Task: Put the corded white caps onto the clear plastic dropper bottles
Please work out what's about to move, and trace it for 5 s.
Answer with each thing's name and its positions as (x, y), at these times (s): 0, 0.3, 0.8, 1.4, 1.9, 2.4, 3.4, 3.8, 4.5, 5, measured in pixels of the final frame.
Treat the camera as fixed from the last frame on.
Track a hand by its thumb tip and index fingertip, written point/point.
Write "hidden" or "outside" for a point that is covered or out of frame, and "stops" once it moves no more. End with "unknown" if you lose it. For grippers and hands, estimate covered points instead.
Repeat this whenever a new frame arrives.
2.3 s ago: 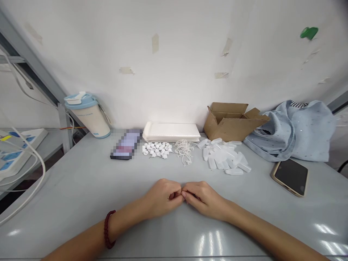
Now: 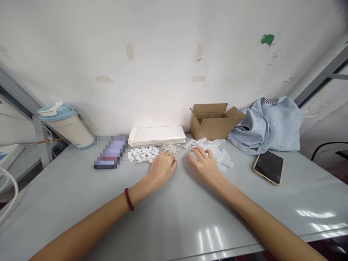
clear plastic dropper bottle: hidden hidden (190, 153) (188, 163) (185, 163) (174, 185) (176, 186) (176, 188) (175, 193) (176, 190)
corded white cap: hidden (169, 153) (169, 148) (172, 147) (168, 145) (171, 178) (174, 180) (173, 182) (172, 182) (175, 177)
left hand: (173, 160)/(174, 165) (169, 152)/(172, 153) (169, 143)/(168, 144) (172, 144)/(171, 144) (167, 143)/(166, 143) (165, 182)/(172, 183) (167, 188)/(173, 187) (174, 186)/(175, 187) (173, 183)/(178, 190) (175, 196)/(178, 180)
right hand: (193, 158)/(189, 157) (195, 159)/(191, 158) (195, 161)/(188, 159) (186, 163)/(186, 160) (184, 167)/(181, 163) (173, 192)/(169, 184) (176, 191)/(176, 178) (174, 195)/(176, 185) (175, 190)/(170, 182) (175, 183)/(174, 177)

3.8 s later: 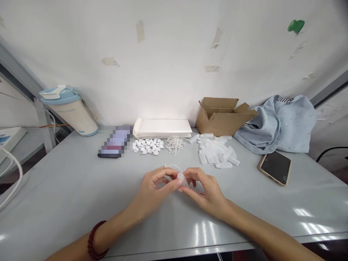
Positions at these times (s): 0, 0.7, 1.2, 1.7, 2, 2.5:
left hand: (181, 180)/(182, 181) (179, 176)/(183, 183) (181, 189)/(186, 174) (181, 187)/(185, 175) (180, 186)/(184, 176) (180, 189)/(184, 172)
right hand: (180, 188)/(182, 178) (181, 184)/(176, 175) (181, 177)/(179, 171) (181, 177)/(179, 172) (181, 178)/(178, 172) (185, 177)/(174, 171)

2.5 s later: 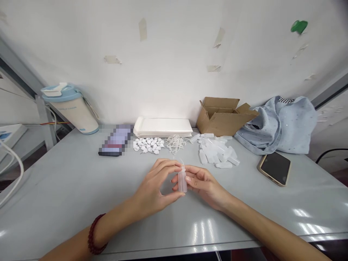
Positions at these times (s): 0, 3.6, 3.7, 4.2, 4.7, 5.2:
clear plastic dropper bottle: (182, 183) hidden (126, 177) stops
corded white cap: (183, 169) hidden (131, 165) stops
clear plastic dropper bottle: hidden hidden hidden hidden (203, 154) (194, 159)
corded white cap: hidden hidden hidden hidden (172, 150) (170, 163)
right hand: (185, 176)/(175, 170) (185, 168)/(183, 171) (187, 166)/(185, 168) (202, 152)/(198, 152) (204, 154)/(202, 150) (202, 154)/(201, 152)

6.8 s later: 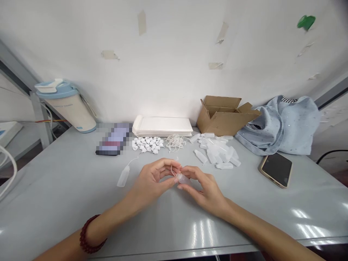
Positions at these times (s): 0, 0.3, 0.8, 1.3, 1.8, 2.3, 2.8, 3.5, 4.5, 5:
clear plastic dropper bottle: (183, 179) (185, 179) (185, 181) (184, 180) (183, 180) (184, 184) (140, 177) (131, 178) stops
corded white cap: (179, 176) (181, 176) (181, 178) (181, 176) (181, 171) (184, 171) (140, 166) (134, 166) hidden hidden
left hand: (180, 178)/(181, 168) (181, 174)/(180, 171) (182, 178)/(182, 173) (181, 177)/(180, 166) (172, 171)/(175, 155) (184, 187)/(192, 175) (139, 185)/(144, 170) (126, 184)/(136, 171) (157, 161)/(161, 156) (164, 146)/(166, 152)
right hand: (180, 186)/(179, 172) (181, 184)/(180, 174) (181, 185)/(179, 174) (182, 186)/(180, 168) (182, 180)/(180, 169) (181, 178)/(181, 172) (183, 175)/(181, 171) (183, 174)/(181, 172) (191, 163)/(188, 159) (201, 157)/(195, 155)

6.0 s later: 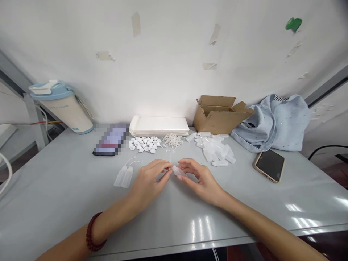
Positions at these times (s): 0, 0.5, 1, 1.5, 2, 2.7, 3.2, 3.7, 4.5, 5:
clear plastic dropper bottle: (178, 172) (180, 173) (181, 172) (181, 176) (179, 178) (136, 180) (135, 179) (135, 179) (134, 176) hidden
corded white cap: (173, 167) (177, 165) (178, 164) (178, 165) (176, 167) (139, 168) (138, 167) (137, 167) (137, 167) hidden
left hand: (169, 169)/(175, 169) (171, 173)/(181, 169) (173, 176)/(182, 170) (180, 181)/(184, 169) (178, 183)/(180, 171) (132, 187)/(139, 172) (131, 186)/(138, 172) (131, 186)/(140, 171) (139, 182)/(146, 166) (175, 152)/(177, 155)
right hand: (180, 177)/(177, 164) (181, 172)/(176, 164) (181, 170)/(177, 165) (181, 171)/(177, 166) (179, 173)/(176, 169) (180, 170)/(178, 166) (180, 171)/(178, 167) (179, 172)/(178, 166) (180, 171)/(178, 166) (191, 157)/(190, 154)

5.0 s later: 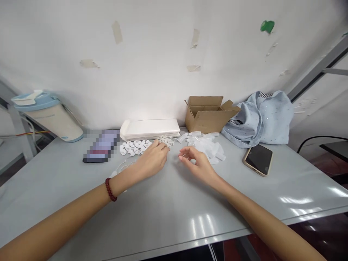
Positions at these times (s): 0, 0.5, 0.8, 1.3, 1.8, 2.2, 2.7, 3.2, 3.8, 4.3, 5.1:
clear plastic dropper bottle: hidden hidden hidden hidden hidden hidden hidden (195, 155) (188, 156) (170, 163) (167, 159)
corded white cap: hidden (166, 150) (159, 157) (153, 153) (158, 154) (155, 152) (151, 156) (155, 157) (158, 159) (162, 164) (164, 167)
tangled clump of corded caps: hidden (169, 148) (164, 164) (156, 167) (158, 161) (158, 158) (162, 149) hidden hidden hidden hidden
left hand: (165, 153)/(168, 157) (164, 153)/(167, 152) (159, 161)/(159, 161) (153, 156)/(149, 154) (156, 156)/(152, 155) (153, 155)/(148, 154) (150, 154)/(149, 153) (155, 158)/(154, 158) (159, 160)/(157, 161) (161, 164)/(161, 165) (166, 167)/(165, 167)
right hand: (180, 157)/(180, 155) (200, 146)/(196, 145) (204, 144)/(202, 142) (199, 148)/(197, 147) (177, 166)/(171, 162) (154, 199)/(147, 180) (193, 146)/(190, 144) (197, 149)/(200, 147) (196, 150)/(195, 147) (177, 168)/(170, 160) (175, 173)/(165, 167)

